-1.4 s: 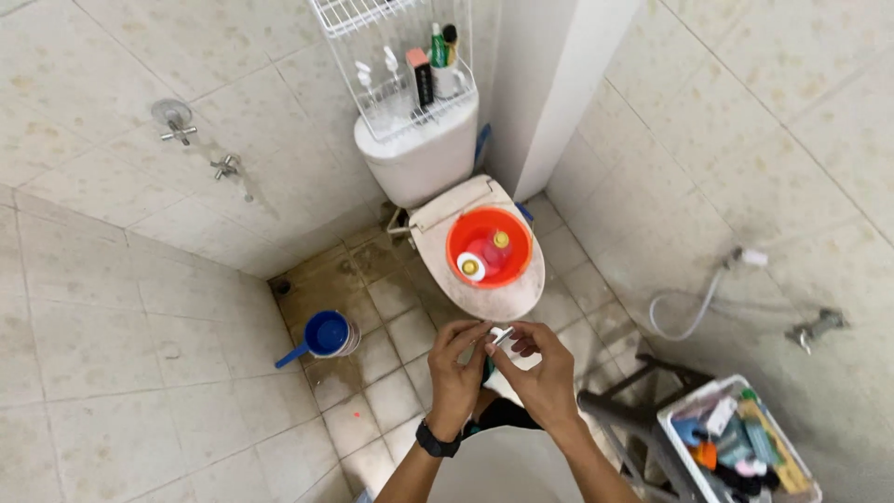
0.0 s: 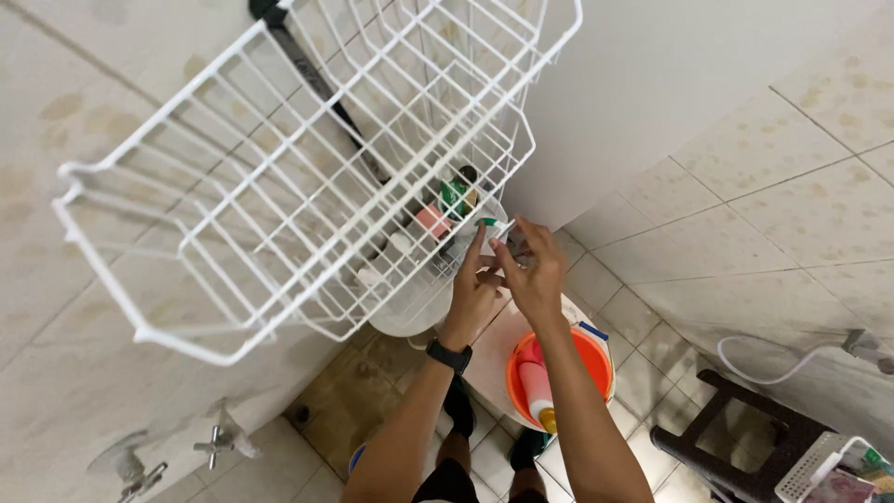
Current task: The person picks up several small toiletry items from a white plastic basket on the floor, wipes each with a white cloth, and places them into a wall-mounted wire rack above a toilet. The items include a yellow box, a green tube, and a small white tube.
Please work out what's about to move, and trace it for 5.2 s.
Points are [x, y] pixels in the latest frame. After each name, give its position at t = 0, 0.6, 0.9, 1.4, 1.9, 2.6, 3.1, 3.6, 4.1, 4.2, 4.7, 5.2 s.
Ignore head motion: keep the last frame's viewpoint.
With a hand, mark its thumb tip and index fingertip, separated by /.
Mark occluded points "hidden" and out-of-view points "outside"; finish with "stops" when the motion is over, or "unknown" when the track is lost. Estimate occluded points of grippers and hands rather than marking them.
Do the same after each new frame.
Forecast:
left hand: [494, 277]/[480, 224] [487, 252]/[482, 225] [486, 247]/[479, 216] [493, 289]/[491, 262] [566, 460]/[574, 449] outside outside outside outside outside outside outside
right hand: [491, 241]/[514, 218] [484, 220]/[495, 202] [487, 216]/[493, 200] [516, 299]/[515, 294] outside outside outside outside outside outside outside outside

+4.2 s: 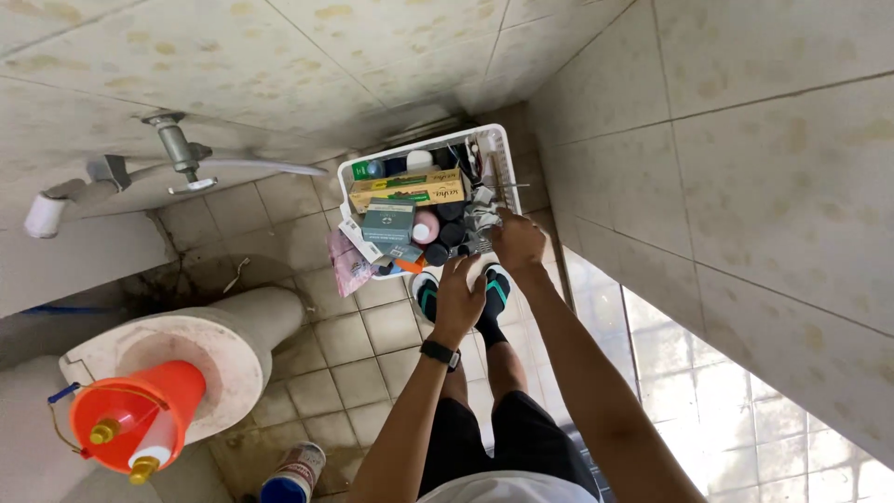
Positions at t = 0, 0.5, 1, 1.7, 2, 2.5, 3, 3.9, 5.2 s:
white wiping cloth: [483, 214] [478, 210] [447, 274] [442, 283] [442, 283] [442, 285] [458, 319] outside outside
small white tube with dark dot: hidden hidden [478, 208] [478, 208] [483, 202] [488, 206] [472, 293] outside outside
left hand: [480, 276]/[479, 252] [476, 270]/[476, 252] [442, 277]/[442, 261] [440, 287]/[438, 271] [440, 286]/[439, 270] [438, 289]/[439, 272] [447, 289]/[459, 290] outside outside
right hand: [498, 225]/[499, 213] [483, 212]/[490, 218] [491, 267]/[484, 261] [479, 227]/[484, 220] [486, 230]/[490, 219] [497, 223]/[495, 218] [497, 302]/[495, 292] outside outside

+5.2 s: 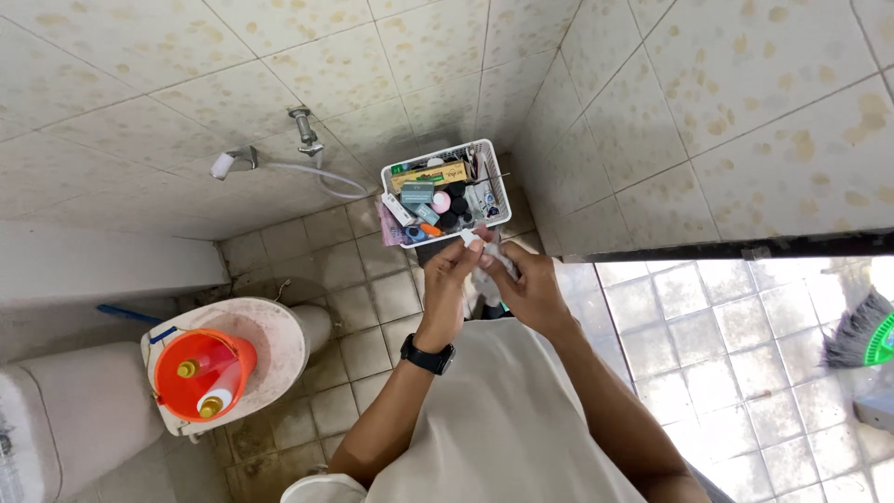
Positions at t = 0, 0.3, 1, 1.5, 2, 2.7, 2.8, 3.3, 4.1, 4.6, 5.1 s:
white wiping cloth: [490, 271] [483, 288] [504, 290] [497, 259] [467, 223] [467, 226] [463, 223] [499, 207] [481, 210] [489, 197] [467, 213]
small white tube with dark dot: [478, 247] [460, 251] [464, 297] [466, 285] [459, 252] [451, 215] [447, 210] [457, 211] [453, 199] [450, 210] [432, 224]
left hand: [479, 237]/[489, 235] [458, 232]/[464, 228] [493, 274]/[490, 286] [479, 254]/[481, 279] [451, 217]/[479, 220] [440, 204]/[457, 202] [437, 202]/[452, 203] [442, 192]/[438, 195] [435, 162]/[469, 157] [431, 176]/[453, 170] [413, 196]/[438, 186]
right hand: [484, 259]/[495, 273] [477, 273]/[485, 274] [489, 263]/[489, 260] [492, 235]/[476, 237] [466, 223]/[454, 182] [456, 225]/[453, 211] [452, 220]/[452, 195] [480, 205]/[486, 190] [457, 202]/[473, 184] [468, 196]/[466, 177] [442, 219]/[444, 201]

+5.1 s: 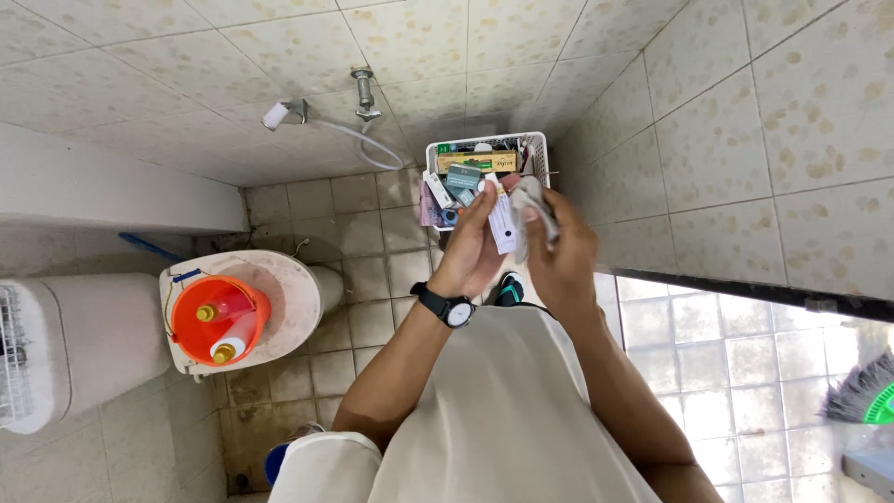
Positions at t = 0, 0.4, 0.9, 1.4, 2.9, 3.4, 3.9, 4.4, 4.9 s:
white wiping cloth: [529, 210] [508, 253] [509, 248] [513, 283] [542, 246] [521, 190] [521, 190] hidden hidden
small white tube with dark dot: [500, 217] [475, 235] [493, 264] [490, 288] [518, 201] [502, 236] [332, 375] [176, 454] [8, 435]
left hand: [490, 184]/[515, 178] [469, 204]/[491, 199] [504, 271]/[500, 277] [513, 268]/[498, 297] [507, 185]/[517, 194] [499, 225]/[506, 227] [330, 381]/[345, 385] [178, 462]/[166, 453] [37, 426]/outside
right hand: [522, 216]/[526, 197] [496, 251]/[505, 242] [506, 243]/[506, 237] [518, 250]/[511, 248] [558, 217]/[556, 208] [525, 204]/[521, 198] [336, 378]/[324, 353] [178, 451]/[174, 436] [8, 437]/outside

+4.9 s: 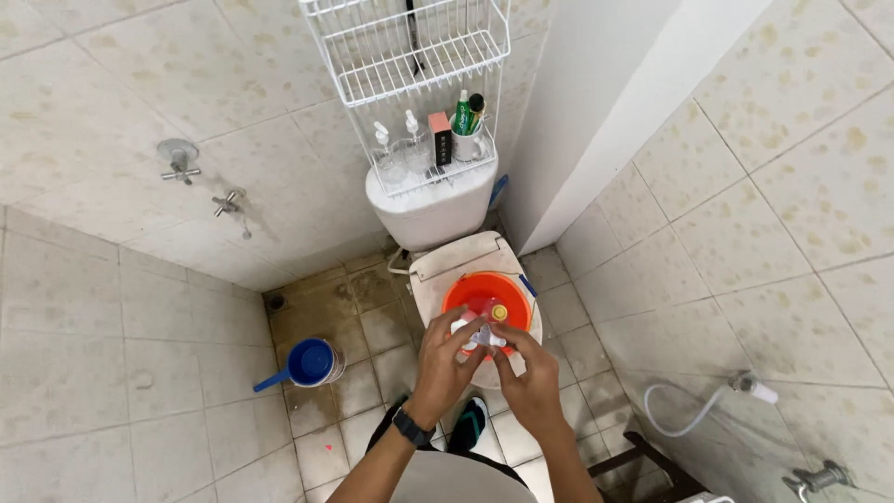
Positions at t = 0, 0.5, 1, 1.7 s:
small white tube with dark dot: [483, 337] [460, 194] [469, 127] hidden
left hand: [485, 345]/[484, 320] [454, 203]/[454, 178] [463, 160]/[462, 125] [469, 169]/[468, 139]
right hand: [492, 350]/[491, 328] [465, 209]/[469, 197] [471, 124]/[473, 115] [474, 130]/[475, 121]

